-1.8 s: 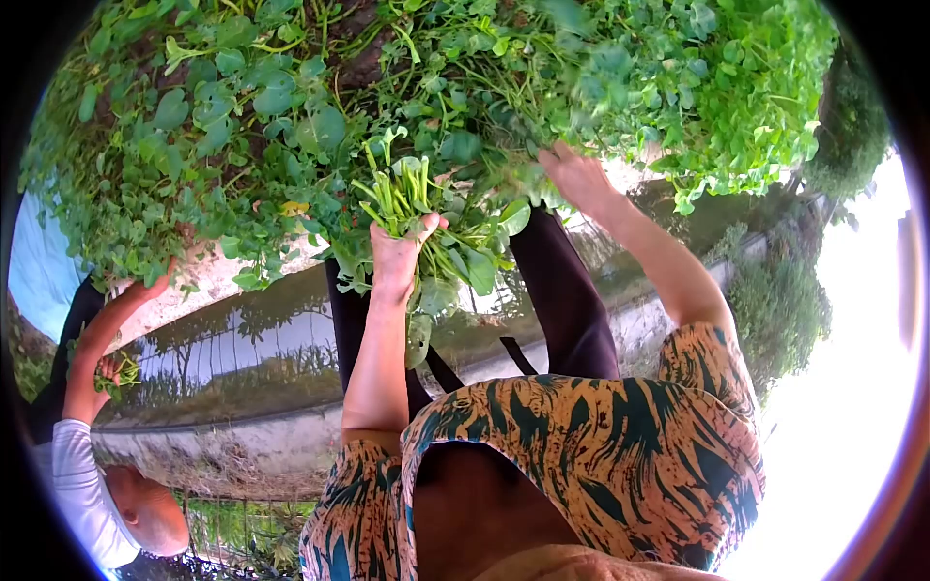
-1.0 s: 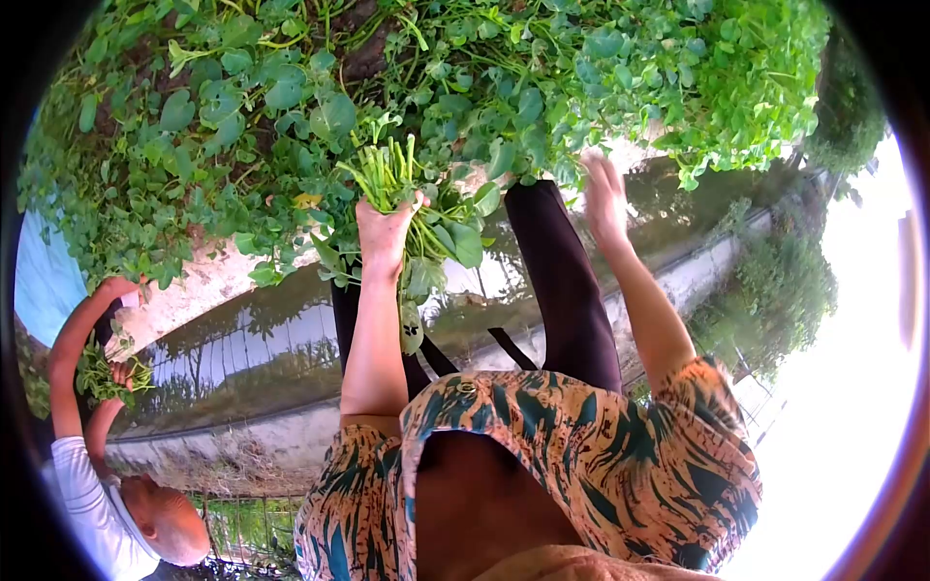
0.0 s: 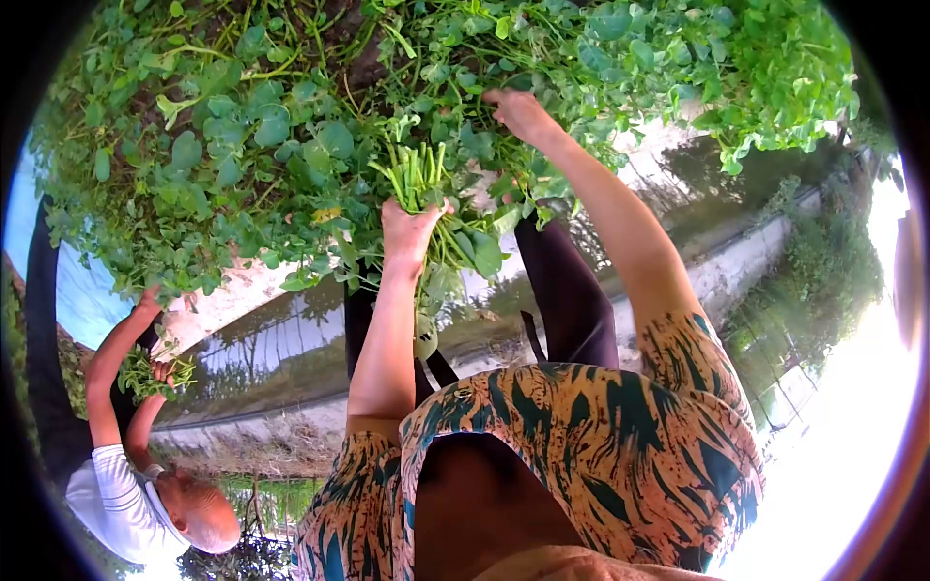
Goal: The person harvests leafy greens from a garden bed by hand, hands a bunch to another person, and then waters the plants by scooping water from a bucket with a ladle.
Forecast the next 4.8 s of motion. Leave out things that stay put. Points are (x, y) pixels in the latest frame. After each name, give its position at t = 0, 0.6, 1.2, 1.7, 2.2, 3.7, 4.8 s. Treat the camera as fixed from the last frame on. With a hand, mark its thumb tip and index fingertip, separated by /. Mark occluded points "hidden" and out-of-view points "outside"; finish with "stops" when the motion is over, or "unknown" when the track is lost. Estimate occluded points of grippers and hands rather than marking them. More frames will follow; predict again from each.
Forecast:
large bunch of leafy greens: (433, 215) (441, 223) (447, 232) (462, 228) (502, 237) (503, 239) (470, 242)
left hand: (442, 200)/(439, 193) (454, 211)/(451, 203) (463, 221)/(457, 213) (479, 220)/(470, 206) (530, 251)/(528, 225) (503, 257)/(500, 236) (468, 266)/(471, 233)
right hand: (498, 114)/(487, 95) (507, 81)/(493, 79) (491, 110)/(492, 105) (494, 111)/(494, 110) (575, 241)/(566, 237) (588, 104)/(598, 95) (602, 114)/(600, 112)

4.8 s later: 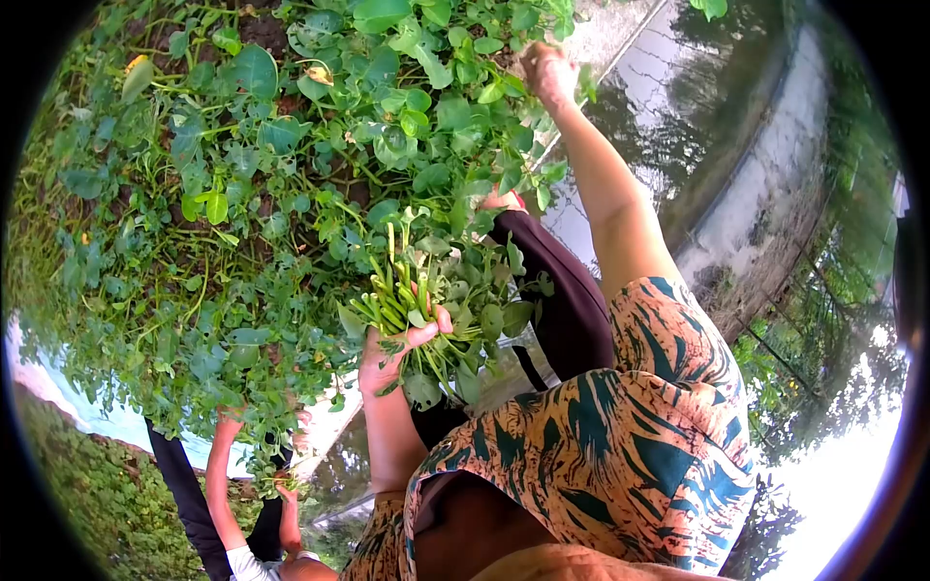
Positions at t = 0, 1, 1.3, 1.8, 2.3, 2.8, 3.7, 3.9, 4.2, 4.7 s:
large bunch of leafy greens: (429, 308) (412, 312) (405, 310) (355, 321) (351, 322) (390, 317) (374, 324) (376, 329) (387, 352) (400, 354)
left hand: (436, 332)/(427, 298) (418, 331)/(409, 300) (416, 319)/(403, 284) (322, 317)/(324, 299) (326, 313)/(323, 294) (401, 329)/(393, 299) (382, 334)/(377, 302) (382, 342)/(370, 303) (392, 362)/(388, 326) (401, 375)/(408, 338)
right hand: (531, 61)/(530, 58) (555, 85)/(553, 83) (404, 276)/(413, 274) (530, 82)/(525, 89) (507, 102)/(500, 102) (505, 111)/(503, 111) (377, 311)/(372, 305) (370, 170)/(361, 168) (364, 169)/(364, 164) (416, 161)/(409, 158)

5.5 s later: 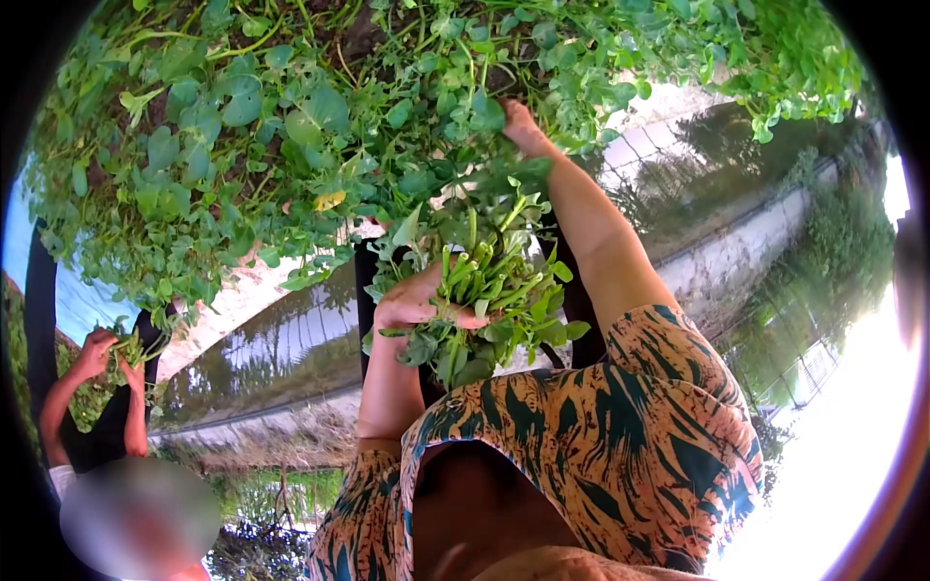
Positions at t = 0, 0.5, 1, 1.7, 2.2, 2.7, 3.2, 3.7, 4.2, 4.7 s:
large bunch of leafy greens: (477, 290) (475, 283) (474, 275) (466, 272) (465, 274) (458, 279) (461, 276) (426, 247) (340, 284) (256, 276)
left hand: (451, 317)/(493, 267) (444, 310)/(485, 254) (430, 296)/(476, 248) (470, 299)/(481, 258) (466, 293)/(469, 248) (465, 302)/(467, 246) (468, 296)/(468, 245) (435, 260)/(448, 236) (380, 280)/(364, 210) (275, 239)/(234, 202)
right hand: (493, 108)/(490, 103) (475, 130)/(480, 121) (488, 127)/(485, 121) (567, 139)/(561, 136) (555, 178)/(546, 174) (479, 127)/(480, 124) (482, 114)/(480, 104) (518, 76)/(511, 84) (349, 235)/(342, 232) (245, 172)/(237, 143)

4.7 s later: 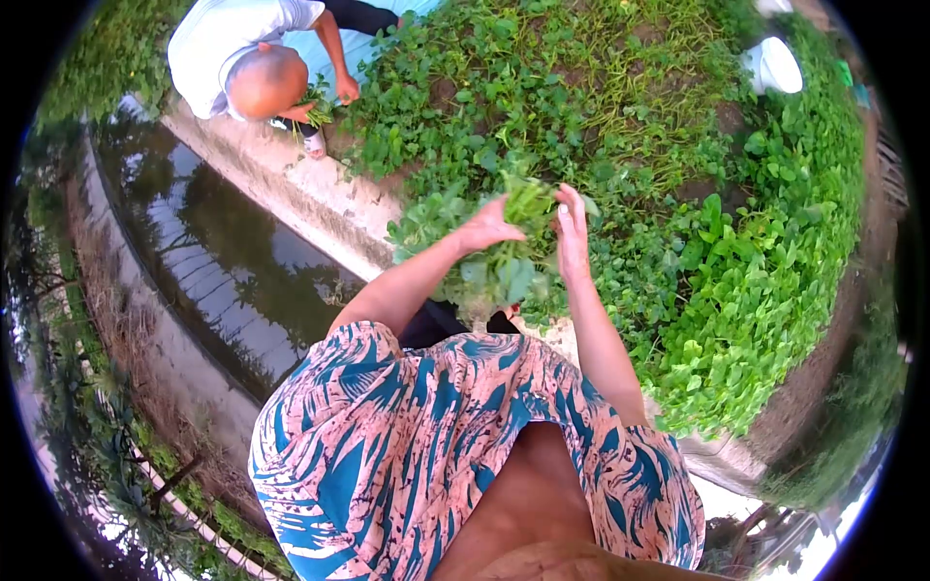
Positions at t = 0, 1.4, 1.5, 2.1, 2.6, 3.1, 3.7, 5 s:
large bunch of leafy greens: (516, 232) (299, 90) (292, 90) (331, 73) (378, 118) hidden hidden hidden
left hand: (524, 234)/(518, 191) (358, 88)/(346, 57) (353, 87)/(340, 60) (363, 85)/(351, 51) (490, 373)/(481, 365) (511, 387)/(503, 378) (589, 377)/(585, 371) (565, 298)/(565, 295)
right hand: (570, 209)/(572, 194) (600, 354)/(591, 361) (600, 364)/(591, 372) (626, 394)/(623, 394) (692, 366)/(688, 366) (699, 359)/(697, 357) (720, 293)/(717, 291) (568, 269)/(561, 264)

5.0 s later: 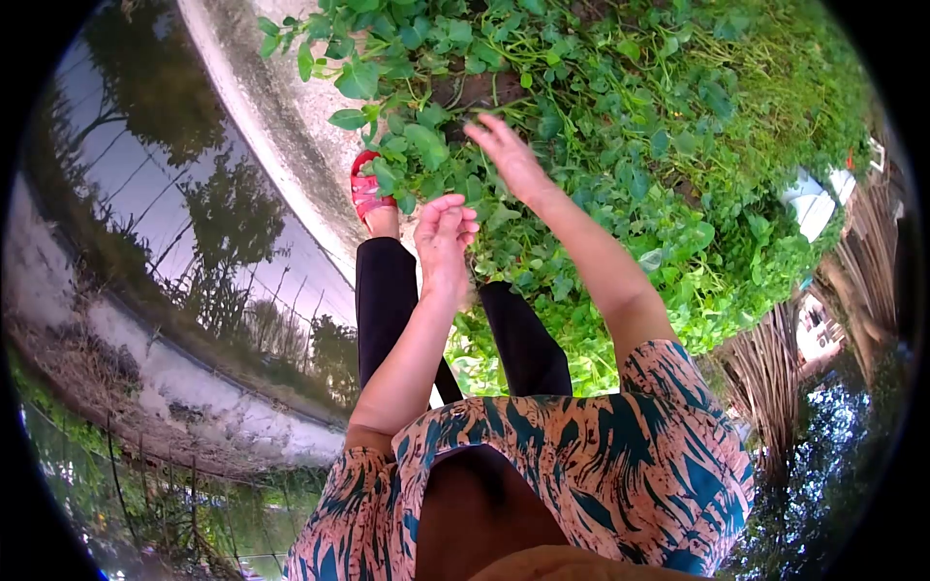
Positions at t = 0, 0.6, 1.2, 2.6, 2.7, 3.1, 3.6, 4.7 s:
small bunch of leafy greens: hidden hidden hidden (330, 54) (352, 106) (354, 168) (342, 188) (500, 270)
left hand: (455, 207)/(458, 199) (417, 197)/(422, 189) (389, 183)/(395, 176) (351, 168)/(351, 155) (337, 165)/(322, 147) (352, 155)/(367, 145) (323, 169)/(338, 163) (483, 250)/(489, 221)
right hand: (493, 145)/(484, 124) (290, 4)/outside (369, 31)/(370, 18) (373, 6)/(383, 6) (363, 24)/(370, 24) (294, 35)/(294, 40) outside/(316, 2) (568, 232)/(569, 228)

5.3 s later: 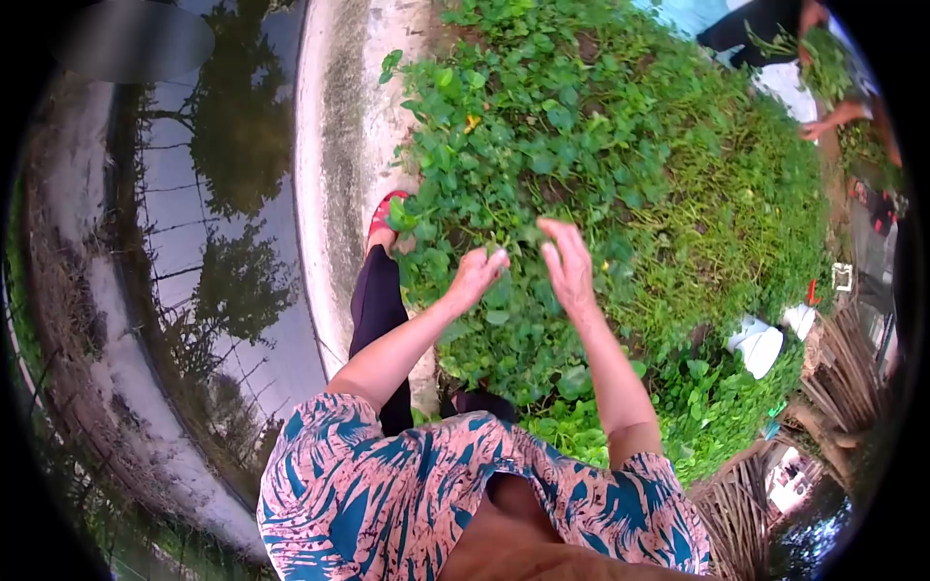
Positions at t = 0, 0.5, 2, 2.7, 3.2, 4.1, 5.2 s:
small bunch of leafy greens: (497, 279) (426, 198) (425, 163) (430, 166) (433, 162) (455, 188) (484, 228)
left hand: (503, 256)/(503, 270) (420, 177)/(429, 185) (414, 143)/(429, 152) (425, 146)/(430, 152) (436, 153)/(437, 151) (462, 187)/(451, 192) (500, 220)/(487, 232)
right hand: (545, 240)/(541, 222) (426, 134)/(429, 121) (475, 128)/(487, 132) (476, 112)/(480, 117) (479, 129)/(484, 133) (499, 125)/(501, 131) (579, 171)/(574, 169)

